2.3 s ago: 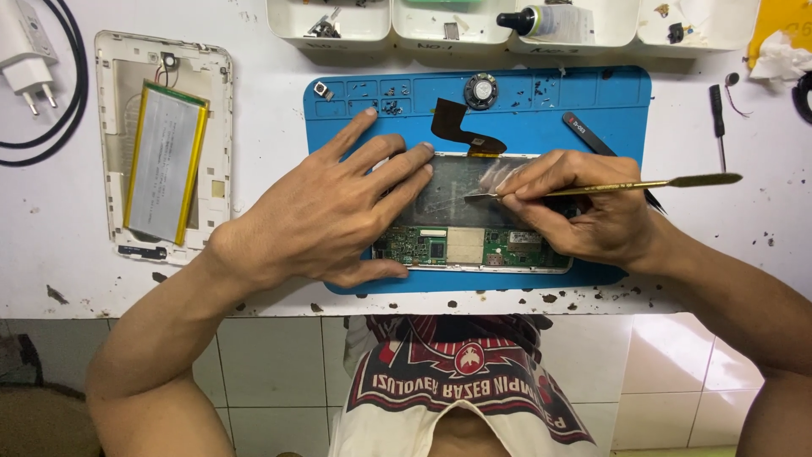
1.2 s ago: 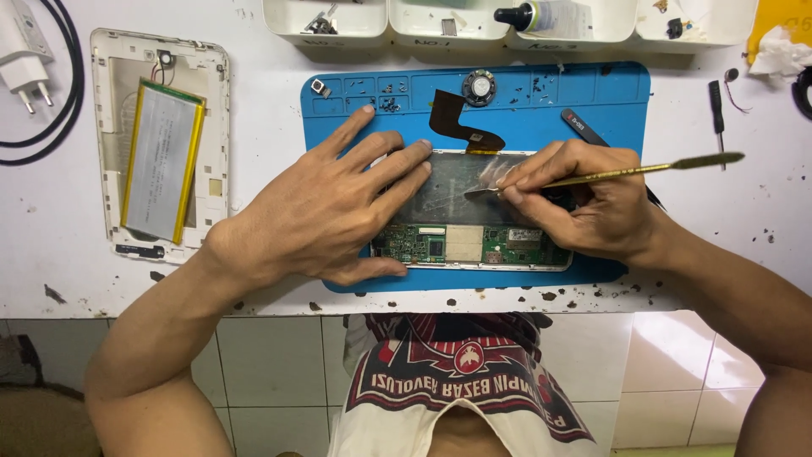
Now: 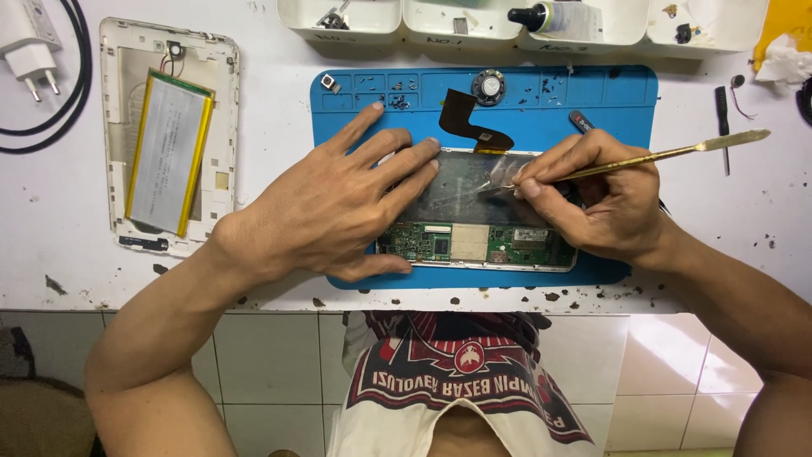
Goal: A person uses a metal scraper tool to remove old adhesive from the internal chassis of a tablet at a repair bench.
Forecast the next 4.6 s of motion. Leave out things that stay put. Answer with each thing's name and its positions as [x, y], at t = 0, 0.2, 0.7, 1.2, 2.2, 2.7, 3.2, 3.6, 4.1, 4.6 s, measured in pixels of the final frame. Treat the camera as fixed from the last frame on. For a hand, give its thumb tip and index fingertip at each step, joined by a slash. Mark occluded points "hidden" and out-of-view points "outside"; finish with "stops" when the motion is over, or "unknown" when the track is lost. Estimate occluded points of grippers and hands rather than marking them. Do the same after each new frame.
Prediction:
gold metal scraper tool: [622, 164] [620, 168] [623, 162] [617, 167] [612, 164] [615, 158] [609, 165] stops
right hand: [523, 188]/[543, 176] [519, 189]/[536, 177] [522, 191]/[538, 176] [517, 194]/[534, 185] [513, 189]/[531, 177] [515, 188]/[533, 173] [511, 193]/[527, 179] stops

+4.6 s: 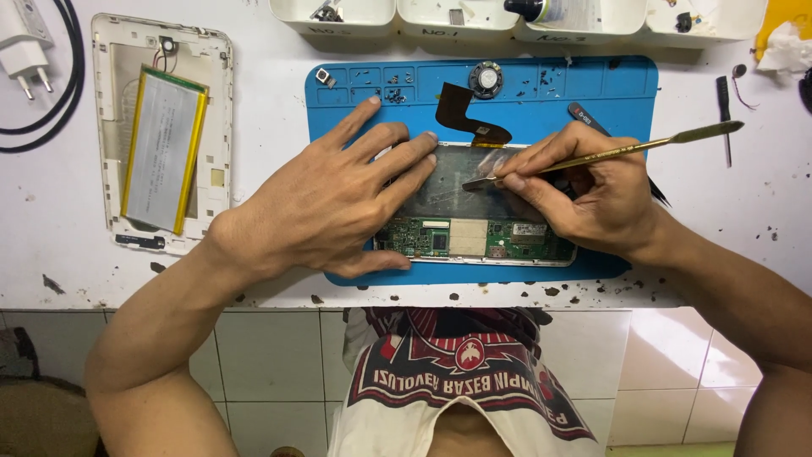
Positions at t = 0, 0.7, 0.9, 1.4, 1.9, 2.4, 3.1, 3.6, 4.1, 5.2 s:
gold metal scraper tool: [603, 156] [603, 155] [599, 160] [609, 159] [612, 161] [614, 164] [606, 177] [611, 166] [627, 158] [620, 153]
right hand: [506, 184]/[522, 171] [507, 183]/[523, 168] [505, 188]/[517, 176] [513, 188]/[527, 178] [515, 186]/[531, 176] [514, 189]/[531, 179] [508, 199]/[519, 187] [513, 194]/[530, 182] [524, 183]/[542, 173] [517, 183]/[535, 167]

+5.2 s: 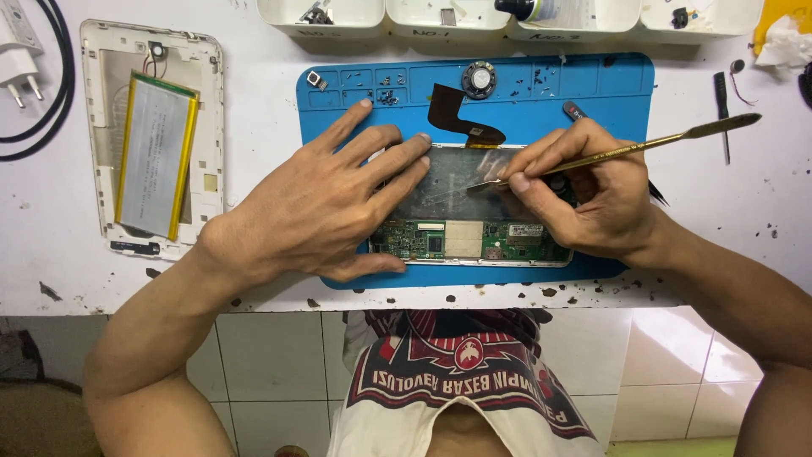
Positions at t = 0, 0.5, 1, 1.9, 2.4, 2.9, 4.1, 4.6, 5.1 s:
gold metal scraper tool: [614, 154] [601, 167] [600, 172] [599, 172] [598, 169] [603, 160] [595, 168] [593, 154] [592, 143]
right hand: [511, 185]/[529, 169] [501, 193]/[518, 181] [501, 196]/[518, 182] [499, 197]/[514, 183] [501, 195]/[517, 181] [503, 190]/[519, 177] [501, 192]/[514, 179] [501, 190]/[514, 172] [503, 184]/[513, 165]

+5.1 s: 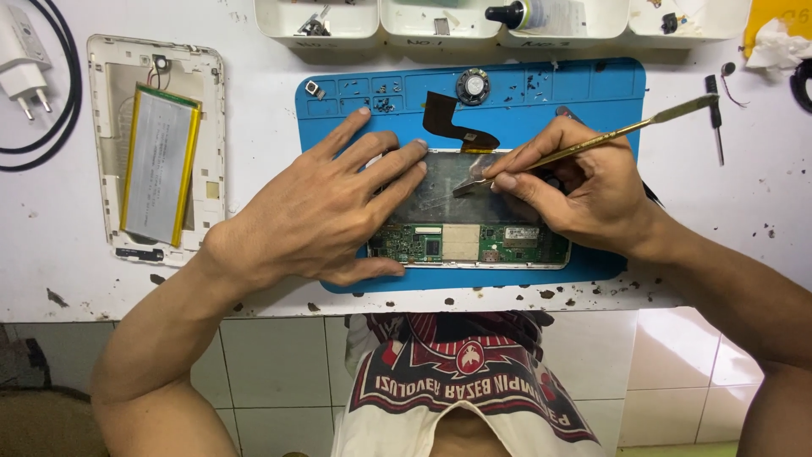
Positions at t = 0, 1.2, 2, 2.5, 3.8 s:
gold metal scraper tool: [585, 146] [579, 155] [591, 165] [591, 169] [590, 176]
right hand: [499, 187]/[508, 169] [494, 193]/[503, 175] [503, 197]/[510, 185] [504, 201]/[511, 186] [501, 204]/[512, 189]

